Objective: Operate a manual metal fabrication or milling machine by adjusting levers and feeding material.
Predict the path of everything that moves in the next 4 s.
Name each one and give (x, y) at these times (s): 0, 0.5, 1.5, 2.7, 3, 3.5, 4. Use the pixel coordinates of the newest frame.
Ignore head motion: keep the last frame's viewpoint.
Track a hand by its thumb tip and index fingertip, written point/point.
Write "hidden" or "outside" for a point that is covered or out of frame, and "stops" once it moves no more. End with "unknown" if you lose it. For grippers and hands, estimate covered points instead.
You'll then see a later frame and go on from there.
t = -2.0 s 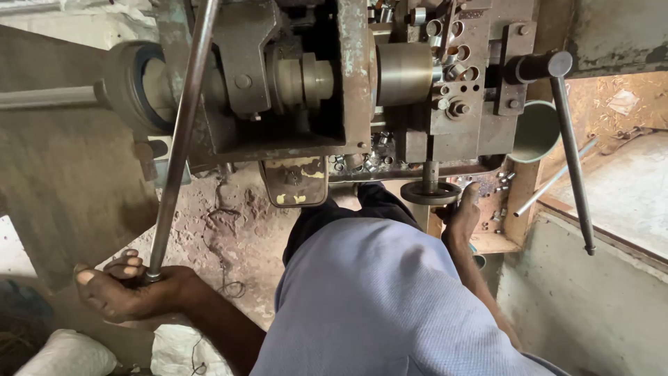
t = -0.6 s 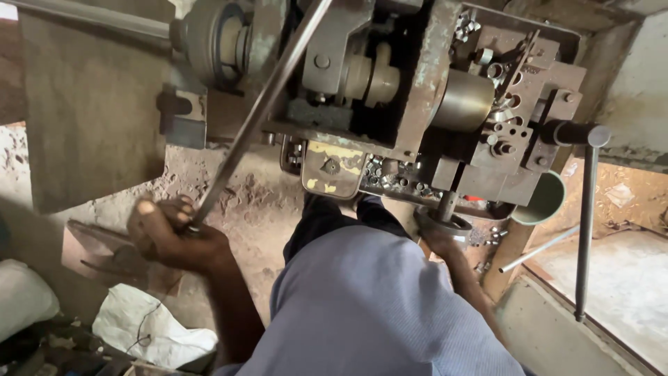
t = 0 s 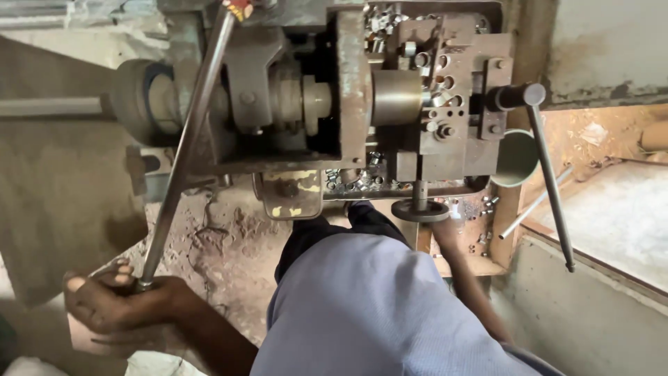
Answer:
long steel lever: (188, 141) (187, 132) stops
left hand: (96, 271)/(69, 281) (93, 279)/(65, 284) (106, 268)/(81, 267) (89, 275)/(61, 278) (93, 268)/(66, 276) (96, 276)/(69, 278) (100, 268)/(76, 274)
right hand: (426, 212)/(422, 209) (462, 206)/(431, 215) (422, 215)/(417, 220) (432, 211)/(418, 224) (465, 201)/(431, 212) (462, 198)/(432, 213) (434, 225)/(421, 228)

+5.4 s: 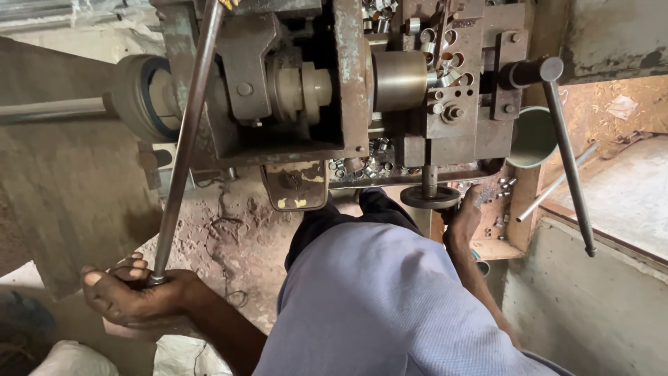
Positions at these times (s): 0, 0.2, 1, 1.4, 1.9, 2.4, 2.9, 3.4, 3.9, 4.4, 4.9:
left hand: (117, 272)/(94, 276) (111, 274)/(88, 278) (123, 270)/(99, 277) (110, 275)/(81, 281) (115, 265)/(94, 279) (115, 268)/(89, 277) (118, 274)/(96, 272) (128, 265)/(99, 272) (113, 271)/(89, 278) (119, 268)/(97, 274) (118, 271)/(94, 279)
right hand: (479, 187)/(449, 200) (479, 188)/(448, 202) (422, 231)/(409, 212) (393, 205)/(402, 209) (408, 210)/(406, 210) (482, 189)/(448, 200) (439, 195)/(428, 208) (414, 214)/(411, 222) (415, 212)/(406, 208) (438, 201)/(424, 212) (482, 190)/(447, 203)

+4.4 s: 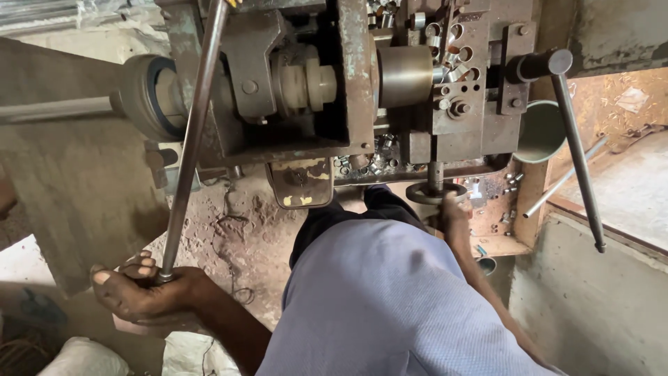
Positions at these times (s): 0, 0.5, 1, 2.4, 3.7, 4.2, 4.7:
left hand: (121, 266)/(98, 273) (120, 270)/(96, 278) (122, 274)/(102, 272) (119, 267)/(94, 277) (125, 265)/(101, 270) (169, 266)/(139, 268) (120, 268)/(96, 276)
right hand: (441, 197)/(427, 207) (485, 186)/(450, 198) (473, 187)/(441, 194) (415, 209)/(410, 199) (436, 194)/(430, 199) (427, 196)/(417, 188) (434, 194)/(434, 194)

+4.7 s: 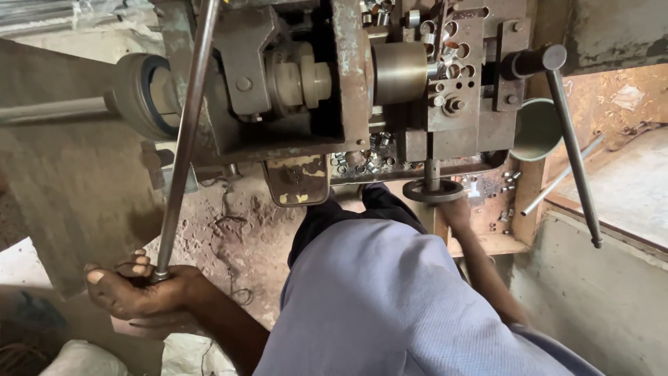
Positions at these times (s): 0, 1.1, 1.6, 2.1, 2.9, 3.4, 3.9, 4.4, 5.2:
long steel lever: (187, 124) (192, 126) (194, 122) (197, 121) (233, 93) (239, 102) (233, 111) (233, 120) (235, 128)
metal handwheel: (433, 190) (436, 190) (437, 188) (431, 188) (424, 175) (437, 209) stops
left hand: (118, 265)/(93, 273) (117, 274)/(95, 275) (106, 273)/(127, 256) (152, 258)/(128, 258) (252, 221)/(227, 209) (258, 226)/(230, 209) (255, 225)/(230, 208) (255, 228)/(230, 211) (260, 232)/(234, 217)
right hand: (435, 192)/(434, 192) (487, 182)/(455, 193) (425, 196)/(427, 193) (447, 189)/(439, 186) (442, 188)/(453, 182) (479, 96)/(499, 47) (470, 46)/outside (449, 26)/(443, 4) (458, 29)/(443, 6)

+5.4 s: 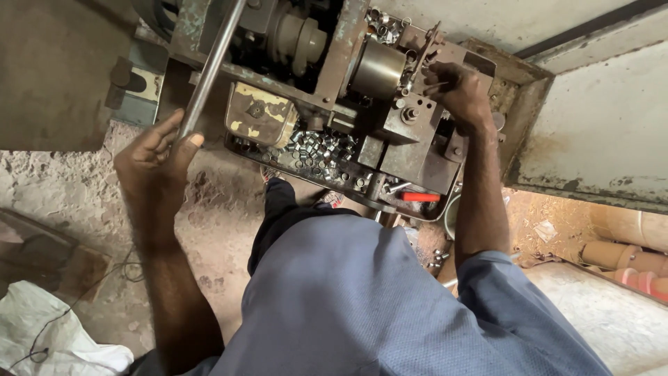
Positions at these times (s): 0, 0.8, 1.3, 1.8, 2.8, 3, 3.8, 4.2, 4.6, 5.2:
long steel lever: (229, 26) (231, 27) (233, 33) (233, 33) (236, 38) (237, 39) (236, 36) (239, 38) (235, 44) (300, 25)
left hand: (198, 138)/(179, 110) (200, 139)/(180, 112) (201, 141)/(188, 121) (199, 143)/(181, 118) (201, 142)/(184, 119) (201, 144)/(184, 121) (201, 144)/(183, 120) (202, 144)/(183, 120) (194, 150)/(182, 130) (228, 139)/(211, 117)
right hand: (437, 86)/(431, 68) (426, 92)/(426, 76) (421, 80)/(431, 68) (426, 81)/(426, 67) (432, 82)/(422, 78) (432, 80)/(424, 72) (428, 68)/(426, 60) (443, 71)/(441, 64) (499, 46)/(502, 41) (463, 137)/(483, 115)

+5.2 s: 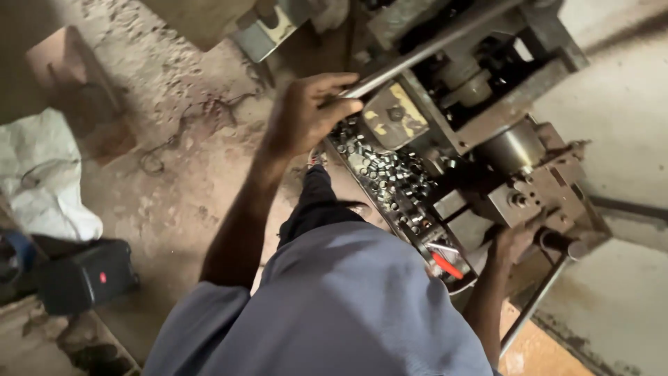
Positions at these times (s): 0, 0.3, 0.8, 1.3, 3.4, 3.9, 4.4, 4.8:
long steel lever: (444, 40) (455, 43) (444, 48) (451, 45) (351, 114) stops
metal handwheel: (423, 248) (423, 248) (423, 248) (423, 248) (423, 248) (423, 248) (423, 248) (416, 262)
left hand: (354, 105)/(351, 77) (363, 103)/(362, 78) (360, 108)/(357, 81) (358, 101)/(356, 81) (250, 274)/(257, 262) (238, 230)/(259, 229) (358, 213)/(334, 165) (290, 194)/(269, 165)
right hand: (519, 216)/(547, 207) (532, 221)/(547, 214) (548, 232)/(538, 230) (564, 254)/(561, 260) unknown

